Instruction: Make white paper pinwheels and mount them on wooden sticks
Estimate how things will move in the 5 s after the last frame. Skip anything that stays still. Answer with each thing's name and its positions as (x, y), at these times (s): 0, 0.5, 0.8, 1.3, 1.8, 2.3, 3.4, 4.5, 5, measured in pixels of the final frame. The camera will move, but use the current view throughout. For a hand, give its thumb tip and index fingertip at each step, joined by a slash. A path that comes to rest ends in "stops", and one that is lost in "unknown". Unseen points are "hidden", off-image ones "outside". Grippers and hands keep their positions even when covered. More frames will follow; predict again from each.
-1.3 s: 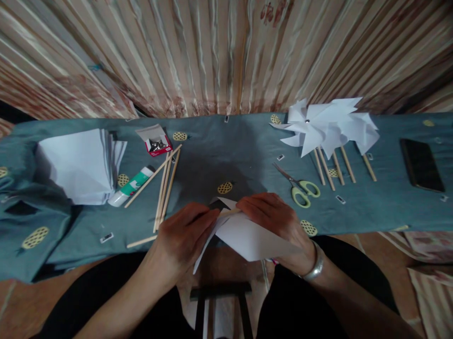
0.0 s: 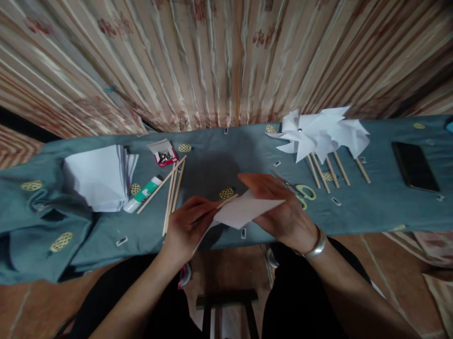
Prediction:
white paper pinwheel on a wooden stick: (234, 211) (202, 165) (201, 157) (219, 145) (224, 144) (247, 154) (251, 160) stops
left hand: (216, 211)/(222, 209) (206, 188)/(200, 184) (203, 171)/(206, 171) (229, 194)/(225, 187) (233, 202)/(231, 195) (242, 207)/(241, 199) (243, 213)/(242, 205) (241, 213)/(240, 203) (240, 210)/(239, 204)
right hand: (240, 206)/(236, 179) (253, 189)/(251, 173) (208, 228)/(207, 227) (220, 217)/(216, 219) (252, 197)/(249, 200) (269, 185)/(269, 181) (284, 173)/(285, 164) (295, 170)/(297, 160) (280, 180)/(279, 170)

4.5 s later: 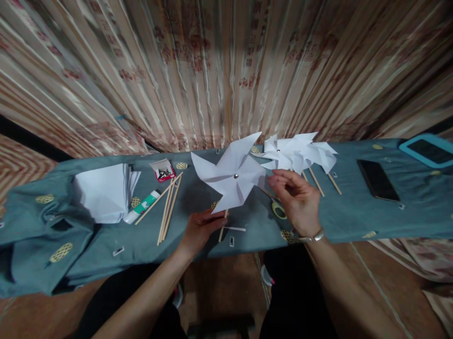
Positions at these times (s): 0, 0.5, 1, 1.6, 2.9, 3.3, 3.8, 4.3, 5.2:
white paper pinwheel on a wooden stick: (235, 177) (234, 175) (235, 176) (235, 177) (231, 174) (233, 175) (232, 174) (230, 175) (220, 164)
left hand: (228, 221)/(228, 212) (227, 218)/(227, 213) (229, 218)/(229, 213) (230, 222)/(228, 214) (226, 219)/(225, 212) (228, 220)/(227, 213) (229, 218)/(228, 211) (230, 217)/(230, 214) (231, 210)/(230, 202)
right hand: (268, 183)/(270, 175) (257, 191)/(258, 183) (232, 209)/(234, 204) (266, 183)/(268, 174) (261, 190)/(260, 187) (260, 190)/(261, 184) (237, 207)/(238, 205) (227, 211)/(230, 213) (228, 219)/(226, 219)

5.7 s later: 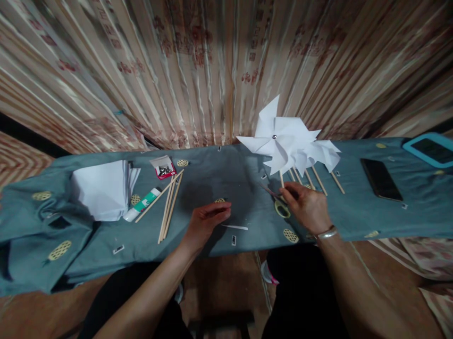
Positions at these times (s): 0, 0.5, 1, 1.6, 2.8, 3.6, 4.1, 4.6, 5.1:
white paper pinwheel on a wooden stick: (275, 139) (274, 154) stops
square white paper sheet: (100, 189) (100, 189) (100, 189) (100, 189) (100, 189) (95, 193) (96, 192) (206, 216) (225, 216)
left hand: (233, 213)/(230, 205) (233, 218)/(230, 209) (232, 220)/(230, 212) (218, 221)/(221, 223) unknown
right hand: (282, 189)/(280, 187) (289, 191)/(289, 191) (288, 192)/(291, 191) (238, 197)/(234, 195) unknown

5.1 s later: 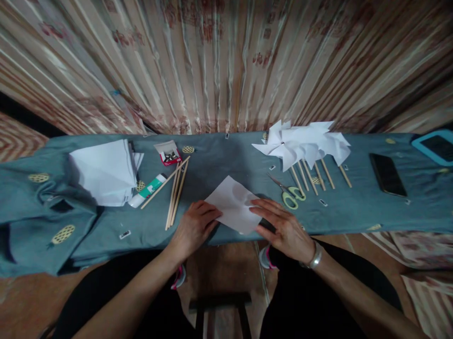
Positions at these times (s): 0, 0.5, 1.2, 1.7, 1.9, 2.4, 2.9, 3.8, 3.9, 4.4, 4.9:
square white paper sheet: (234, 204) (228, 197) (226, 197) (226, 197) (226, 196) (224, 197) (224, 196) (227, 196) (227, 196) (232, 199) (231, 200)
left hand: (217, 218)/(222, 215) (213, 211)/(213, 195) (208, 211)/(212, 200) (209, 212)/(213, 205) (210, 211)/(213, 203) (245, 238)/(241, 206) (245, 240)/(239, 206) (244, 239)/(238, 206) (244, 238)/(238, 206) (215, 247)/(214, 217) (208, 238)/(204, 209)
right hand: (253, 223)/(247, 211) (239, 190)/(235, 191) (234, 186)/(234, 187) (235, 184)/(234, 188) (234, 184)/(234, 186) (235, 184)/(234, 186) (235, 184)/(234, 186) (240, 199)/(245, 182) (243, 201)/(248, 183) (265, 201)/(261, 186) (268, 199)/(259, 188)

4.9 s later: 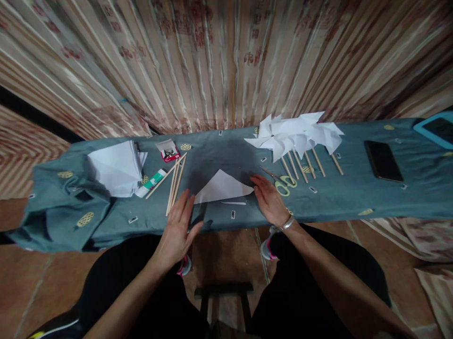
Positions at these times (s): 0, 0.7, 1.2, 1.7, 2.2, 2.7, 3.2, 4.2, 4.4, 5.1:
square white paper sheet: (222, 188) (228, 186) (227, 182) (227, 186) (226, 194) (226, 195) (241, 176) (234, 204) (234, 206) (230, 206)
green-handled scissors: (280, 182) (280, 182) (280, 182) (280, 182) (280, 182) (280, 182) (280, 182) (262, 186) (264, 182) (254, 200)
left hand: (202, 221)/(197, 195) (216, 186)/(214, 171) (218, 179)/(214, 162) (224, 179)/(225, 172) (228, 177)/(230, 175) (227, 179)/(230, 179) (221, 172)/(219, 168) (231, 183)/(229, 188) (230, 184)/(230, 187) (228, 189)/(226, 191)
right hand: (256, 187)/(249, 179) (255, 183)/(248, 183) (248, 190)/(247, 181) (243, 186)/(242, 173) (233, 181)/(230, 168) (234, 181)/(230, 178) (251, 167)/(254, 169) (265, 192)/(265, 186) (265, 189)/(263, 183) (252, 206)/(249, 195)

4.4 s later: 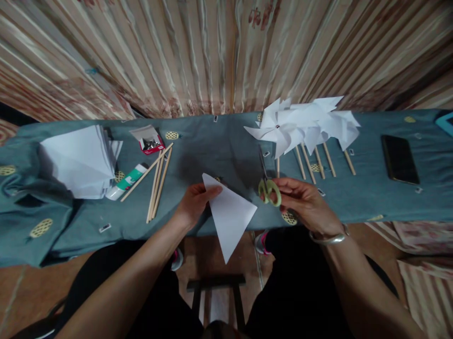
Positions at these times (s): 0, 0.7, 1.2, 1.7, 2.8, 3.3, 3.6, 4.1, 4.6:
square white paper sheet: (229, 215) (225, 215) (223, 215) (224, 223) (228, 227) (229, 230) (228, 231) (228, 233) (211, 206)
green-handled scissors: (267, 185) (253, 206) (254, 207) (249, 221) (245, 218) (245, 218) (244, 216) (242, 215) (259, 180)
left hand: (226, 188)/(225, 190) (223, 194)/(220, 196) (221, 194)/(220, 195) (223, 203)/(224, 204) (228, 209)/(229, 207) (229, 210)/(230, 211) (229, 210)/(231, 211) (232, 213)/(232, 213) (200, 182)/(198, 184)
right hand: (270, 198)/(267, 187) (252, 218)/(248, 201) (254, 217)/(247, 202) (248, 235)/(241, 207) (244, 227)/(239, 207) (241, 228)/(237, 208) (242, 227)/(237, 209) (240, 224)/(236, 209) (258, 188)/(262, 175)

